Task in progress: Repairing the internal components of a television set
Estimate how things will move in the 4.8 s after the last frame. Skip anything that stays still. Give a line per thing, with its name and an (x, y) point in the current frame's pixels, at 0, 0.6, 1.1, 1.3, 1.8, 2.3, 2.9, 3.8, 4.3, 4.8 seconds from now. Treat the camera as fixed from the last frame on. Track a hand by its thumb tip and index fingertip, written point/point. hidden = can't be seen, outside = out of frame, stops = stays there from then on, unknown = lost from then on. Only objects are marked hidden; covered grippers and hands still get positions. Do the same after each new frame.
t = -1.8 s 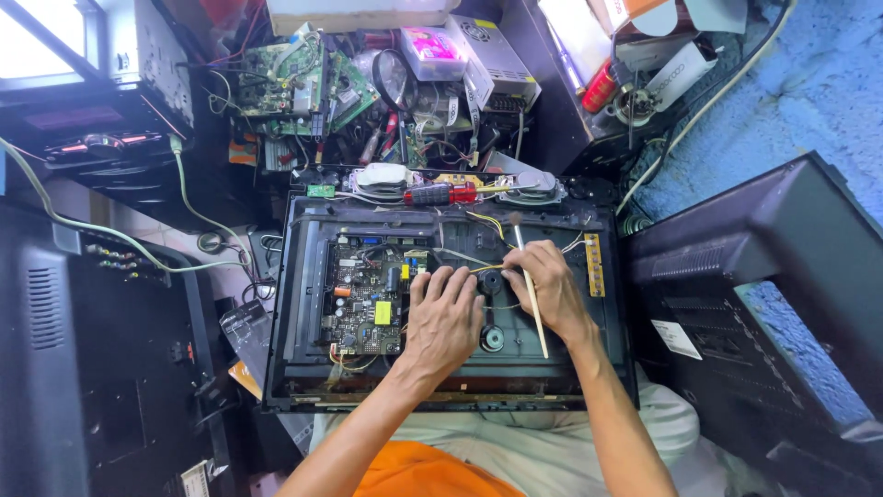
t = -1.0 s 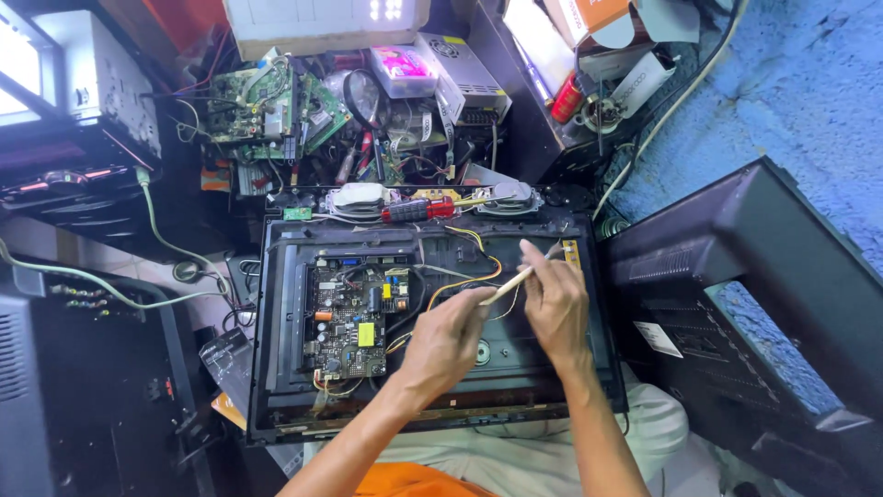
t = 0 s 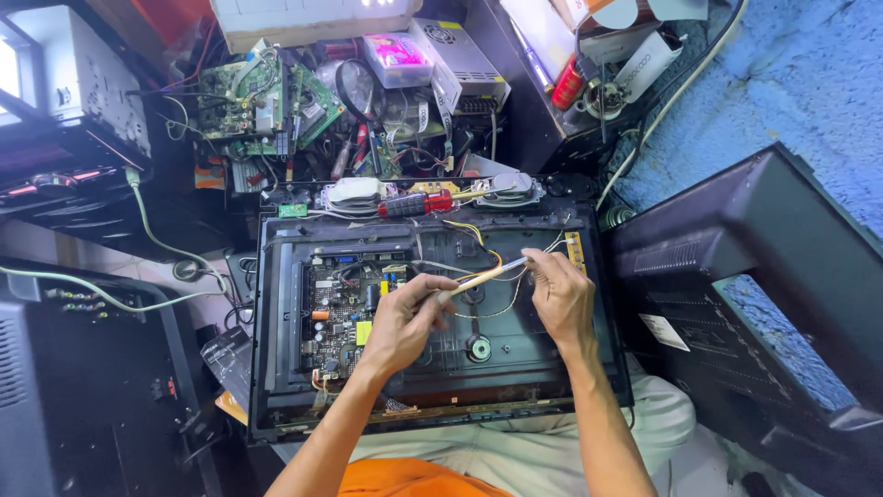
wooden-handled paintbrush: (481, 279) (479, 251) (516, 295) (512, 297) (512, 297) (512, 297) (517, 301) (515, 302) (540, 329) (573, 326)
left hand: (444, 296)/(457, 289) (444, 296)/(468, 286) (474, 298)/(490, 287) (422, 291)/(429, 281) (416, 295)/(415, 287) (413, 296)/(413, 287) (334, 308)/(330, 293) (346, 303)/(343, 293) stops
right hand: (527, 259)/(522, 256) (557, 268)/(544, 280) (581, 299)/(578, 287) (578, 299)/(574, 292) (594, 300)/(599, 288) (587, 296)/(625, 276) (530, 310)/(536, 290) (529, 297)/(524, 285) (537, 297)/(531, 297) (539, 297)/(525, 280)

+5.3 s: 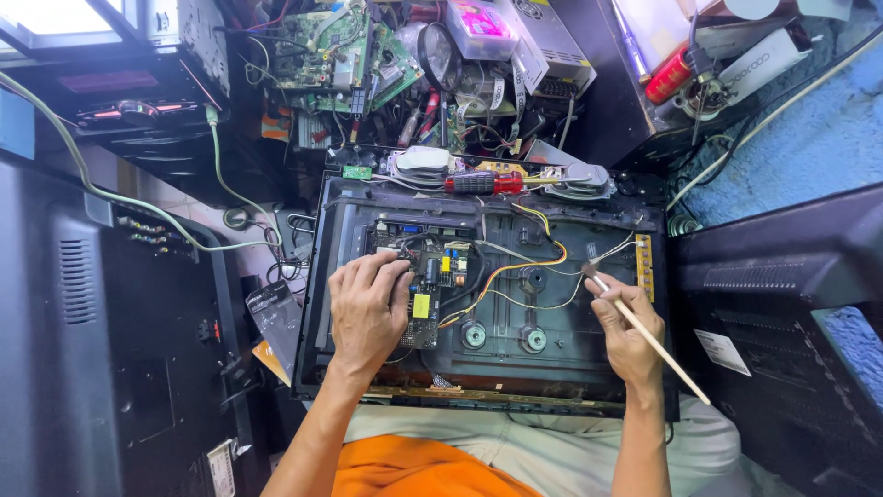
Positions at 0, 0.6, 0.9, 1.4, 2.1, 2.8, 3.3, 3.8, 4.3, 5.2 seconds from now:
wooden-handled paintbrush: (644, 333) (694, 324) (687, 326) (710, 317) (534, 283) (544, 263) (536, 259) (530, 264) (530, 266) (519, 275)
red and black screwdriver: (506, 182) (506, 182) (506, 182) (506, 182) (506, 182) (506, 182) (506, 182) (508, 179) (520, 173) (531, 198)
left hand: (410, 270)/(409, 262) (411, 271)/(410, 264) (412, 271)/(409, 263) (412, 269)/(411, 261) (485, 292)/(475, 261) (524, 264)/(531, 254) (503, 191)/(509, 181) (498, 187)/(499, 170) (504, 176)/(514, 164) (533, 217)/(527, 191)
right hand: (595, 298)/(599, 300) (657, 316)/(618, 302) (612, 294)/(620, 292) (627, 291)/(614, 293) (584, 308)/(580, 298) (641, 325)/(642, 311) (576, 267)/(572, 252) (562, 274)/(561, 252) (567, 267)/(566, 251) (581, 172)/(582, 170)

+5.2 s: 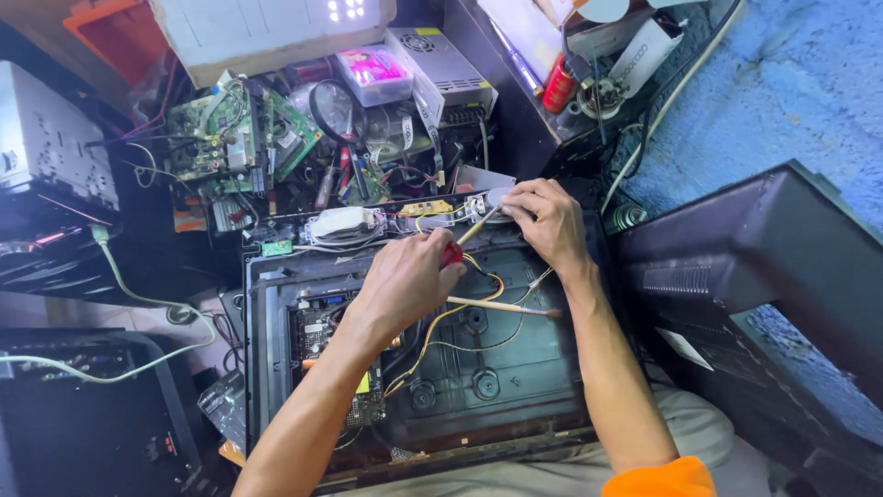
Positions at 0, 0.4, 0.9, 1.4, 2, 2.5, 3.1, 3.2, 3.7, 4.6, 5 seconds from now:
red and black screwdriver: (453, 250) (434, 235) (445, 211) (355, 160) (355, 144) (363, 141) (359, 144) (358, 145) (371, 123) (387, 105) (392, 106)
left hand: (457, 271)/(447, 244) (437, 253)/(434, 224) (440, 247)/(444, 190) (363, 183)/(343, 156) (363, 166)/(348, 139) (365, 165)/(357, 136) (357, 170)/(339, 148) (354, 170)/(336, 154) (367, 154)/(350, 140) (359, 157)/(367, 144) (357, 158)/(370, 147)
right hand: (503, 206)/(503, 204) (501, 205)/(500, 201) (506, 195)/(510, 178) (505, 194)/(505, 186) (393, 152)/(394, 148) (368, 148)/(374, 129) (368, 147)/(380, 121) (365, 149)/(382, 121) (363, 134)/(391, 104) (364, 138)/(403, 94) (373, 143)/(410, 100)

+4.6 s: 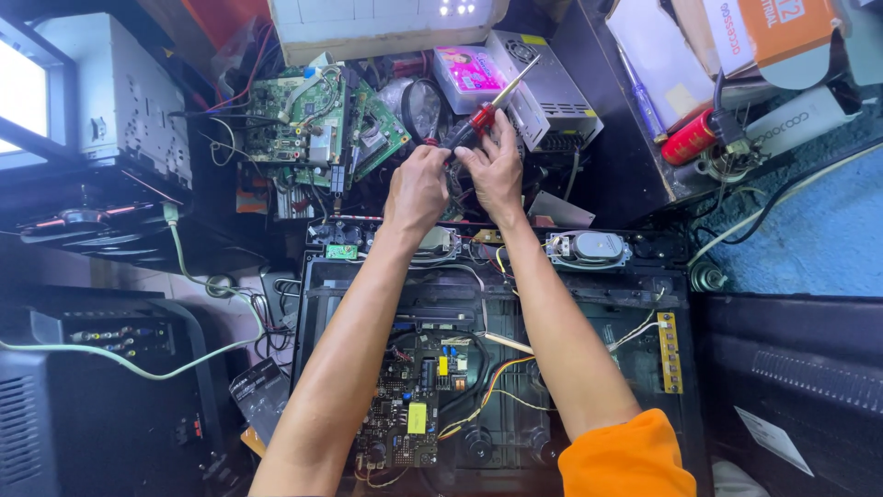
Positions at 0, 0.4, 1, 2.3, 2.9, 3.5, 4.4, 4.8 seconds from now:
wooden-handled paintbrush: (515, 345) (515, 345) (515, 345) (560, 346) (567, 287) (570, 247) (569, 266) (568, 273)
left hand: (442, 166)/(452, 154) (439, 167)/(454, 157) (436, 167)/(451, 159) (576, 365)/(573, 347) (591, 307)/(583, 296) (578, 282)/(591, 269) (594, 213)/(595, 197) (599, 211)/(604, 195)
right hand: (451, 147)/(499, 106) (455, 151)/(502, 112) (467, 145)/(505, 115) (670, 296)/(670, 292) (667, 309)/(655, 293) (602, 230)/(596, 216) (598, 231)/(616, 194) (595, 235)/(616, 193)

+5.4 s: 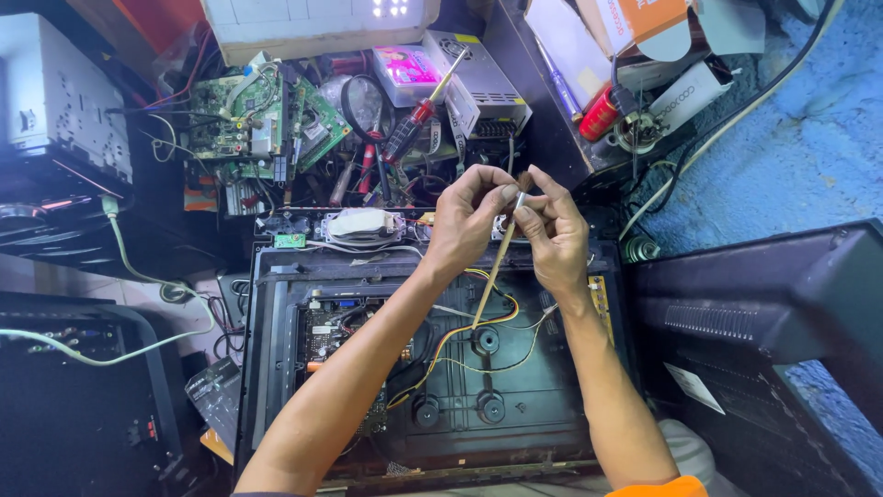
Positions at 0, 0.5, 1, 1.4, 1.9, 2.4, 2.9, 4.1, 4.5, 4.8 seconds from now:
wooden-handled paintbrush: (501, 253) (498, 259) (527, 221) (509, 211) (503, 206) (496, 195) (491, 192) (514, 142) (526, 103) (528, 65)
left hand: (511, 186)/(512, 183) (508, 185)/(511, 184) (521, 239)/(526, 224) (504, 219)/(508, 208) (501, 213)/(507, 198) (466, 196)/(467, 190) (446, 193)/(450, 190) (510, 195)/(510, 183) (539, 139)/(530, 128) (544, 88)/(527, 80)
right hand: (522, 209)/(538, 170) (519, 206)/(523, 180) (565, 196)/(580, 175) (579, 192)/(568, 189) (555, 193)/(548, 191) (559, 195)/(556, 193) (556, 194)/(553, 193) (504, 210)/(513, 177) (534, 192)/(546, 168) (532, 193)/(540, 170)

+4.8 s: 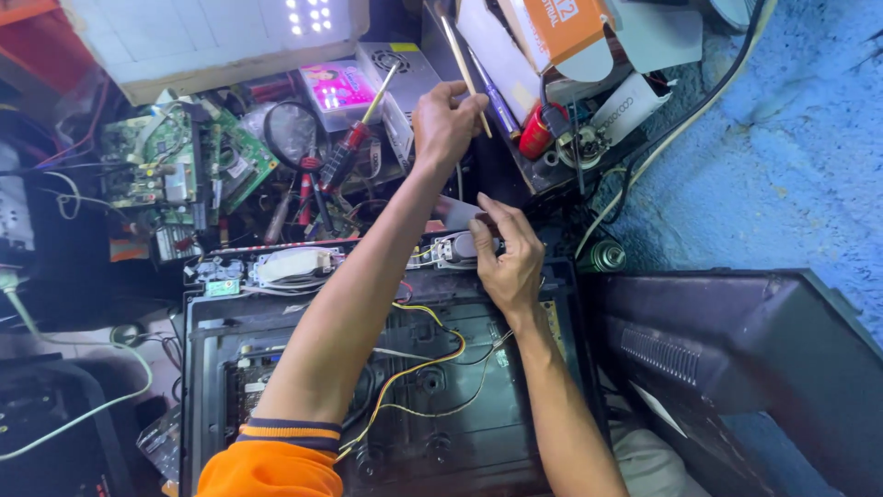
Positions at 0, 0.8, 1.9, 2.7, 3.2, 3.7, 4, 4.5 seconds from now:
wooden-handled paintbrush: (465, 72) (455, 52) (481, 80) stops
left hand: (481, 99)/(465, 89) (468, 68)/(453, 57) (443, 163)/(441, 142) (393, 331)/(399, 303) (408, 297)/(403, 292) (400, 298)/(404, 297) (423, 314)/(402, 312) (427, 295)/(407, 275)
right hand: (473, 224)/(480, 197) (449, 162)/(464, 108) (440, 215)/(445, 201) (459, 377)/(460, 354) (461, 376)/(456, 355) (428, 367)/(431, 332) (424, 359)/(429, 327) (433, 357)/(430, 325)

